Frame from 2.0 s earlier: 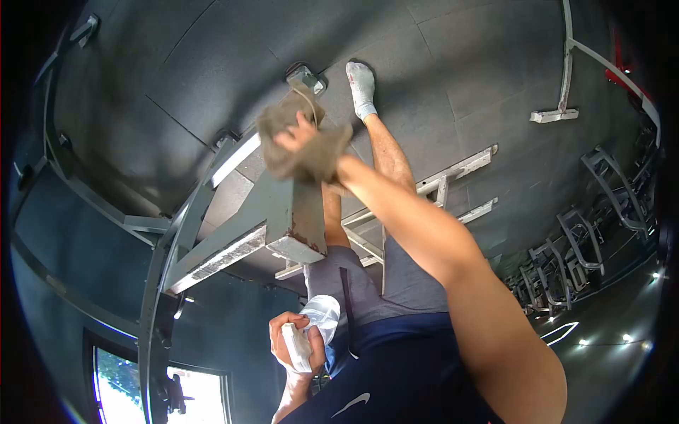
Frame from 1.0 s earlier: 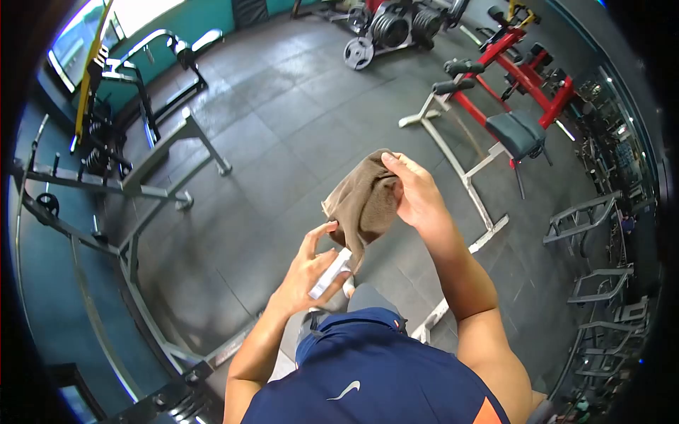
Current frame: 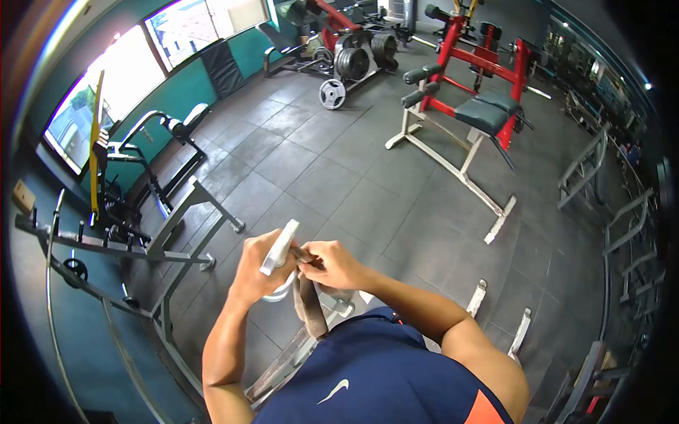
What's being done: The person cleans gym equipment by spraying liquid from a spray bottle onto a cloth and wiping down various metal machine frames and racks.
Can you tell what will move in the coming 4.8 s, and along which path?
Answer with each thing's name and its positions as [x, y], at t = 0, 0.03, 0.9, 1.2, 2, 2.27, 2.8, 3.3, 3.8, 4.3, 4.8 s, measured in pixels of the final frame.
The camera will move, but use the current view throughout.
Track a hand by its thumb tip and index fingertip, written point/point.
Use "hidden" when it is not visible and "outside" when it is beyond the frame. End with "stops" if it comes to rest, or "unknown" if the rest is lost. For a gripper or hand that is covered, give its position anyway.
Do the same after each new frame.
brown cloth: [308, 291] [309, 292] [315, 268] [315, 276] [299, 279] [279, 282] [313, 305] [317, 298] [331, 304] [331, 304] [348, 310]
clear spray bottle with white trigger: [278, 267] [277, 268] [287, 295] [307, 315] [263, 308] [241, 331] [303, 347] [313, 368] [322, 335] [319, 332] [316, 302]
left hand: [291, 256]/[292, 246] [290, 257]/[291, 248] [291, 278]/[292, 271] [320, 308]/[319, 295] [271, 298]/[270, 280] [255, 330]/[255, 309] [306, 340]/[299, 325] [314, 365]/[311, 357] [322, 336]/[318, 335] [313, 330]/[315, 336] [316, 304]/[317, 300]
right hand: [303, 267]/[301, 256] [306, 266]/[303, 256] [313, 251]/[305, 259] [308, 270]/[303, 272] [318, 264]/[318, 248] [310, 280]/[314, 263] [338, 306]/[336, 299] [315, 308]/[317, 304] [321, 304]/[330, 300] [327, 307]/[329, 305] [346, 303]/[344, 312]

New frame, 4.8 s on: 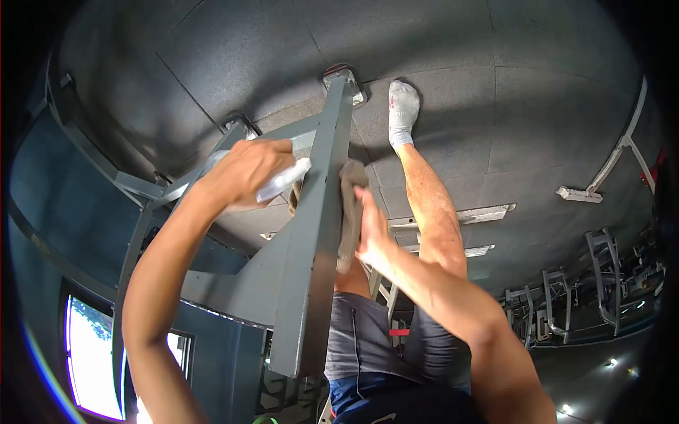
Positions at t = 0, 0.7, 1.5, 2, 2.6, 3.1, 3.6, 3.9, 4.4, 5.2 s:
brown cloth: [349, 210] [326, 111] [336, 155] [279, 309] [162, 287] [215, 269] hidden hidden hidden hidden
clear spray bottle with white trigger: [271, 180] [207, 183] [168, 347] [215, 407] [282, 386] [274, 396] outside outside hidden hidden
left hand: [269, 188]/[275, 172] [218, 181]/[216, 163] [157, 384]/[156, 377] [220, 423]/[221, 411] [288, 395]/[283, 391] [278, 400]/[272, 396] outside outside unknown
right hand: [355, 188]/[338, 191] [306, 126]/[319, 117] [325, 145]/[334, 129] [290, 331]/[279, 286] [154, 296]/[162, 282] [262, 303]/[258, 289] unknown

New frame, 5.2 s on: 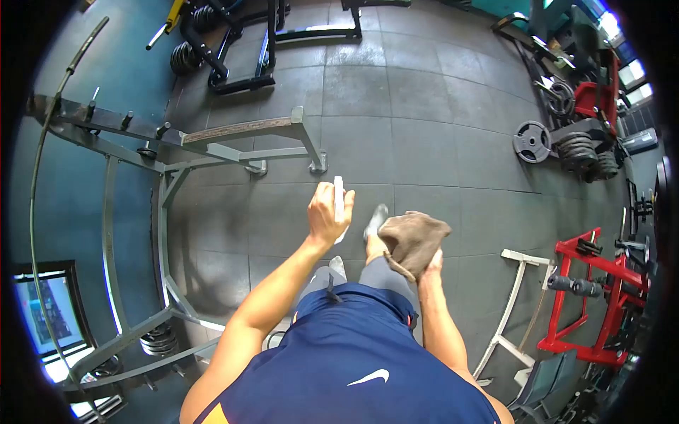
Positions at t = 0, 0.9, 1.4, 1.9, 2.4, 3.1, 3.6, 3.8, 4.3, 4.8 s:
brown cloth: [413, 242] [315, 117] [302, 119] [320, 155] [298, 122] [202, 137] [283, 124] [259, 117] [250, 163] [296, 149]
clear spray bottle with white trigger: [337, 214] [281, 147] [300, 187] [297, 179] [286, 188] [267, 183] [314, 166] [324, 167] hidden hidden
left hand: [351, 194]/[342, 194] [318, 166]/[312, 164] [299, 185]/[295, 185] [295, 175]/[291, 180] [288, 187]/[285, 187] [267, 182]/[266, 186] [318, 163]/[315, 166] [328, 163]/[325, 167] [375, 169]/[371, 179] [402, 186]/[400, 193]
right hand: [435, 232]/[419, 222] [321, 120]/[319, 120] [304, 117]/[303, 118] [322, 151]/[319, 155] [301, 120]/[298, 127] [198, 130]/[204, 139] [285, 114]/[287, 120] [262, 117]/[261, 120] [264, 167]/[262, 169] [298, 149]/[300, 151]

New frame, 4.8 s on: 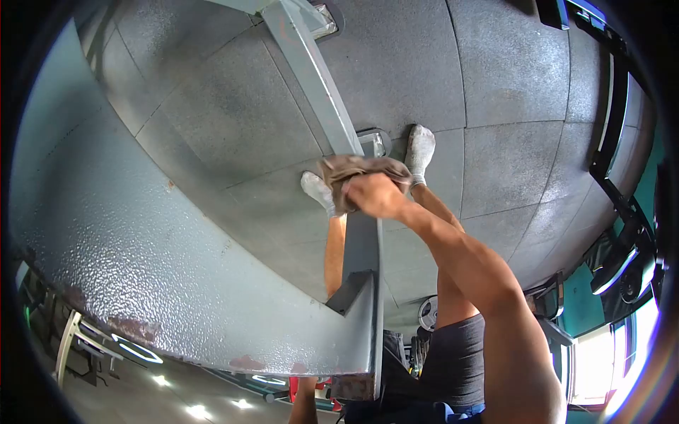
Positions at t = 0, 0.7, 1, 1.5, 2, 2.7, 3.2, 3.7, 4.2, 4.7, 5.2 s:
brown cloth: [359, 175] [310, 68] [317, 75] [374, 176] [385, 278] [57, 168] [247, 213] hidden [354, 284] [357, 163] [342, 224]
clear spray bottle with white trigger: hidden hidden hidden [316, 353] [289, 344] [290, 336] [294, 331] [292, 330] [297, 330] [313, 323] [320, 335]
left hand: [317, 369]/[313, 363] [324, 360]/[321, 356] [323, 361]/[320, 357] [324, 339]/[321, 336] [297, 336]/[293, 335] [292, 328]/[287, 326] [292, 323]/[291, 322] [292, 321]/[291, 322] [296, 322]/[295, 323] [312, 318]/[312, 317] [318, 327]/[317, 325]
right hand: [358, 190]/[354, 191] [304, 80]/[326, 49] [302, 92]/[330, 58] [348, 202]/[360, 169] [384, 263]/[364, 253] [112, 194]/[112, 146] [271, 248]/[280, 213] outside [356, 312]/[354, 290] [347, 174]/[358, 156] [325, 213]/[345, 202]

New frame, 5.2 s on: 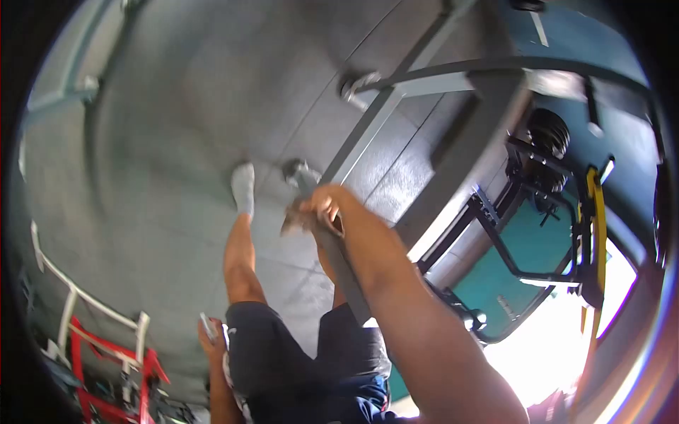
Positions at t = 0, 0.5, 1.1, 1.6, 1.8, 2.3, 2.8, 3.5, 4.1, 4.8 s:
brown cloth: [306, 217] [544, 384] [578, 364] [654, 252] hidden hidden hidden hidden hidden hidden
clear spray bottle with white trigger: [214, 333] [171, 338] [131, 404] hidden hidden hidden hidden hidden hidden hidden
left hand: [217, 321]/[210, 320] [166, 314]/[157, 311] [133, 394]/[101, 372] unknown
right hand: [305, 201]/[315, 203] [565, 383]/[544, 354] [572, 377]/[585, 359] [645, 279]/[653, 256] [650, 265]/[654, 242] unknown

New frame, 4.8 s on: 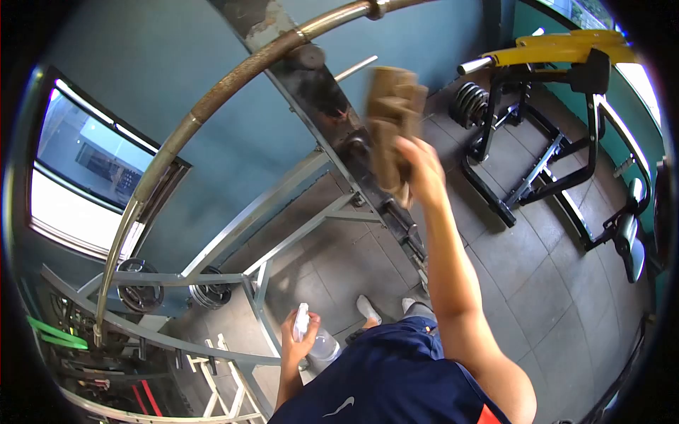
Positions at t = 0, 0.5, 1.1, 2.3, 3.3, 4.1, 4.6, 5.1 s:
brown cloth: [393, 127] [444, 218] [375, 173] [362, 217] [467, 233] [394, 200] [402, 268] [426, 222]
clear spray bottle with white trigger: [316, 341] [350, 255] [343, 302] [321, 348] [363, 288] [346, 314] [312, 349] [339, 313]
left hand: [317, 318]/[314, 319] [362, 231]/[357, 231] [353, 283]/[347, 282] [325, 325]/[322, 326] [374, 272]/[370, 274] [357, 298]/[352, 298] [314, 332]/[313, 332] [347, 300]/[345, 299]
right hand: [404, 149]/[389, 141] [470, 203]/[457, 193] [365, 173]/[379, 153] [360, 217]/[355, 204] [510, 230]/[492, 214] [384, 220]/[385, 218] [422, 219]/[408, 222] [414, 212]/[406, 215]

